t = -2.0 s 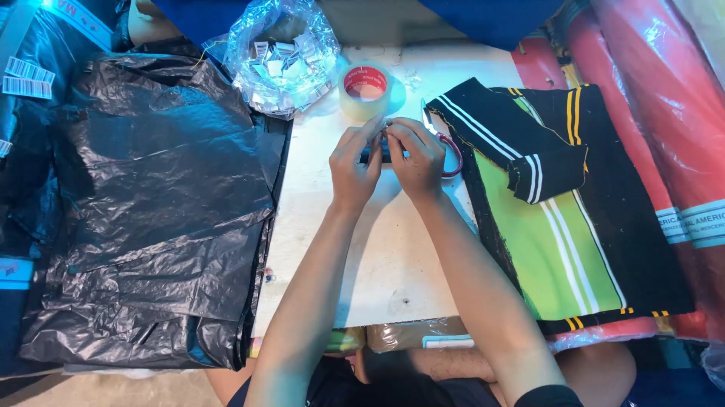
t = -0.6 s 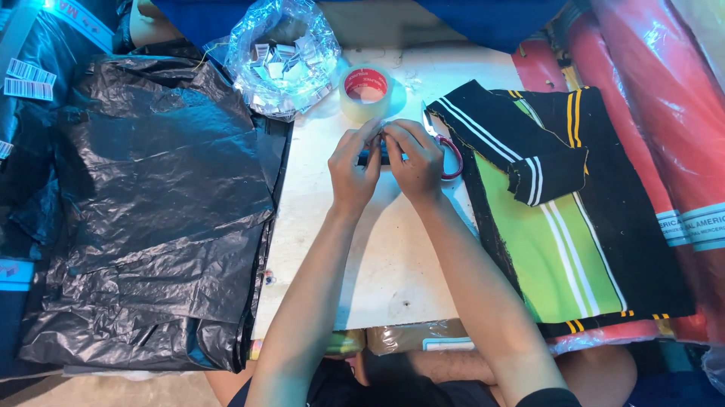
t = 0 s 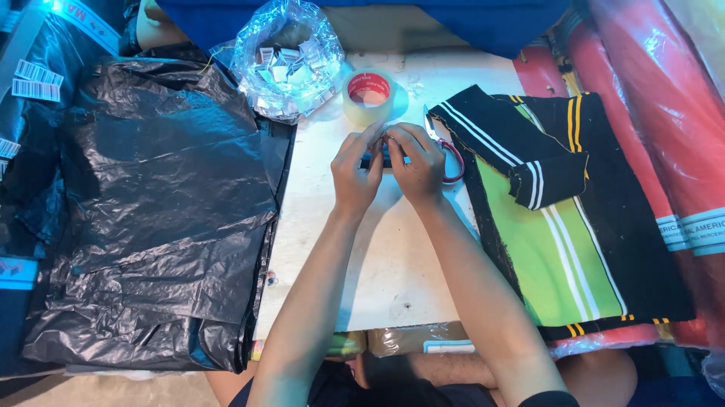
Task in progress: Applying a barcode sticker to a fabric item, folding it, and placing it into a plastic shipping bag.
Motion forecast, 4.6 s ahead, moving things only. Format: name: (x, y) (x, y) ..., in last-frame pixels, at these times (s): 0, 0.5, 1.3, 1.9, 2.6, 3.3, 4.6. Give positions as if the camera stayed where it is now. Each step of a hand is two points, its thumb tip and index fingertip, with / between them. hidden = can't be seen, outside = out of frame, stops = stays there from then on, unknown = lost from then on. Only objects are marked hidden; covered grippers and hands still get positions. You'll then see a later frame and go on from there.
white barcode sticker: (383, 136) (387, 135) (384, 136) (386, 134) (385, 134) (385, 133) (387, 115)
right hand: (388, 136)/(384, 130) (390, 133)/(387, 132) (389, 134)/(386, 132) (389, 133)/(388, 136) (388, 133)/(386, 129) (388, 133)/(386, 130) (401, 123)/(390, 130)

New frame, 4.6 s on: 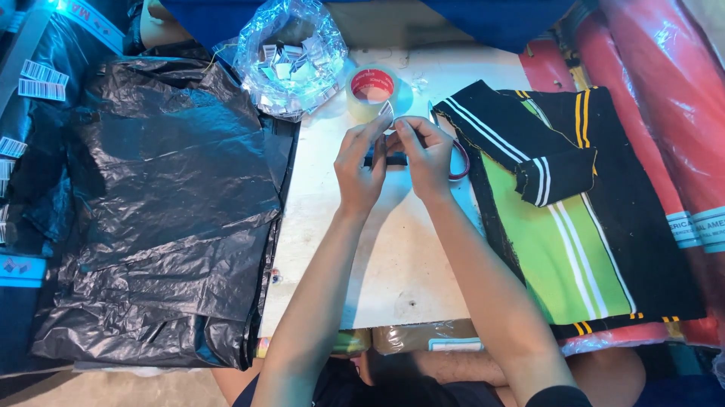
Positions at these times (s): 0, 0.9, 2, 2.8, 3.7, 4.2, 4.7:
white barcode sticker: (387, 113) (385, 111) (384, 125) (381, 135) (383, 141) (398, 133) (383, 100)
white sticker backing paper: hidden hidden hidden hidden (362, 136) (343, 130) (340, 123)
left hand: (383, 136)/(387, 115) (377, 136)/(393, 118) (386, 142)/(371, 111) (371, 141)/(356, 109) (348, 133)/(328, 109) (334, 130)/(319, 115) (329, 130)/(319, 114)
right hand: (402, 121)/(391, 128) (402, 125)/(395, 126) (394, 133)/(386, 140) (389, 138)/(383, 146) (399, 143)/(395, 149) (413, 138)/(412, 150) (403, 107)/(397, 119)

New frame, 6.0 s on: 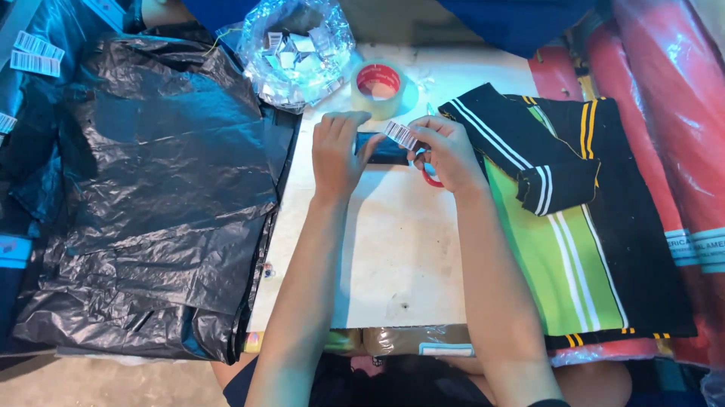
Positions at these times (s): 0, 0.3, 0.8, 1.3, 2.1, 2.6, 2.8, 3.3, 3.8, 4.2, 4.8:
small black plastic-wrapped package: (383, 149) (383, 149) (383, 149) (383, 149) (389, 144) (379, 133) stops
white barcode sticker: (400, 135) (400, 125) (389, 125) (390, 135) (408, 122) (389, 134) (381, 137) stops
left hand: (385, 129)/(370, 115) (375, 129)/(370, 118) (383, 129)/(378, 118) (380, 129)/(384, 124) (380, 155)/(368, 131) (356, 125)/(363, 114) (358, 123)/(369, 114) (345, 113)/(368, 114) (352, 115)/(372, 112) (340, 110)/(372, 111) (337, 110)/(371, 111)
right hand: (412, 128)/(408, 132) (414, 122)/(408, 125) (398, 137)/(397, 129) (393, 143)/(396, 121) (420, 117)/(420, 118) (400, 128)/(401, 124) (394, 131)/(394, 127) stops

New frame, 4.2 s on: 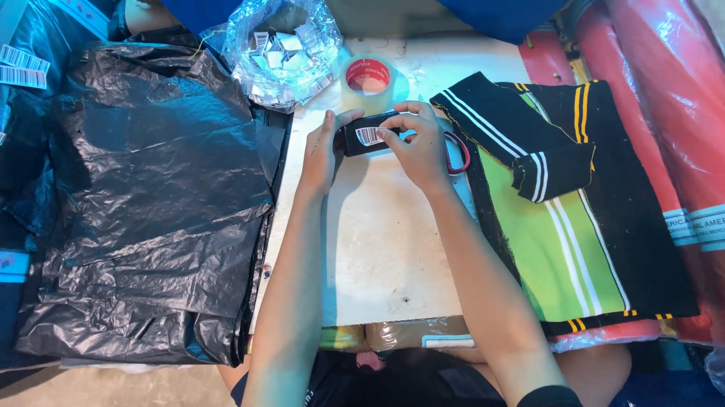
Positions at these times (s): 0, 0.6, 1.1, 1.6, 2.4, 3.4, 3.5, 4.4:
left hand: (329, 108)/(362, 108) (325, 108)/(360, 107) (341, 115)/(361, 111) (335, 109)/(358, 106) (346, 118)/(360, 110) (361, 133)/(361, 113) (362, 134)/(361, 112) (355, 130)/(359, 114)

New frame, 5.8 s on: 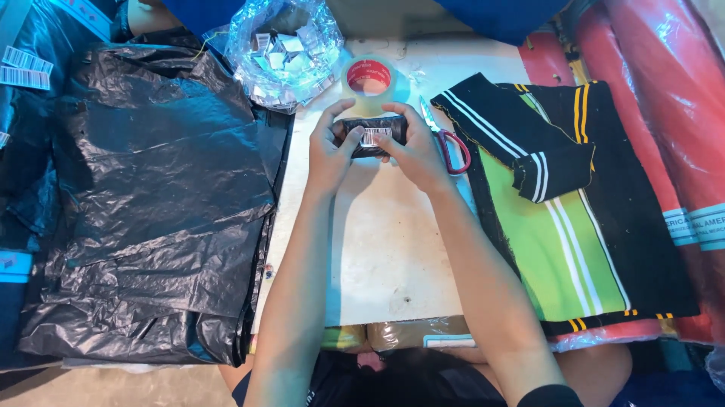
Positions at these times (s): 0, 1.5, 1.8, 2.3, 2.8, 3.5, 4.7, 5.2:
left hand: (360, 129)/(354, 100) (362, 128)/(347, 99) (376, 140)/(348, 94) (365, 127)/(344, 98) (376, 139)/(348, 98) (369, 125)/(346, 95) (365, 125)/(351, 99) (361, 126)/(354, 101)
right hand: (377, 134)/(383, 106) (378, 135)/(385, 113) (393, 122)/(390, 114) (381, 132)/(382, 118) (391, 122)/(388, 121) (387, 119)/(384, 125) (391, 119)/(388, 127) (387, 131)/(385, 121)

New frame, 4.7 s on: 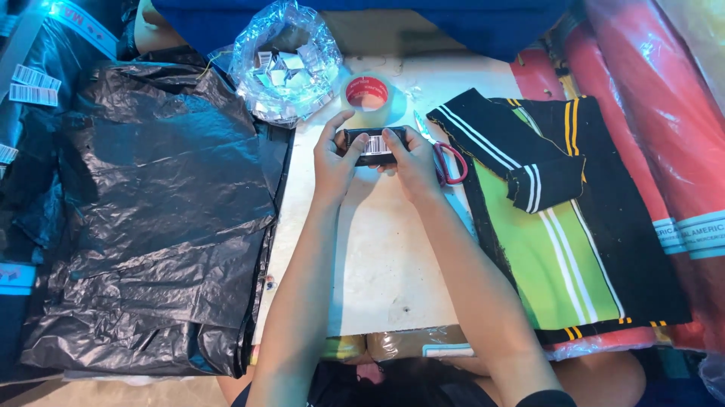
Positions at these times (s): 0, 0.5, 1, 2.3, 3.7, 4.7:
small black plastic-wrapped package: (375, 146) (373, 139) (373, 142) (377, 137) (395, 124) (377, 139)
white barcode sticker: (375, 145) (373, 138) (373, 141) (379, 134) (390, 122) hidden
right hand: (389, 130)/(386, 138) (385, 141)/(384, 132) (384, 147)/(382, 132) (387, 140)/(389, 126) (407, 123)/(407, 120) (400, 125)/(397, 121)

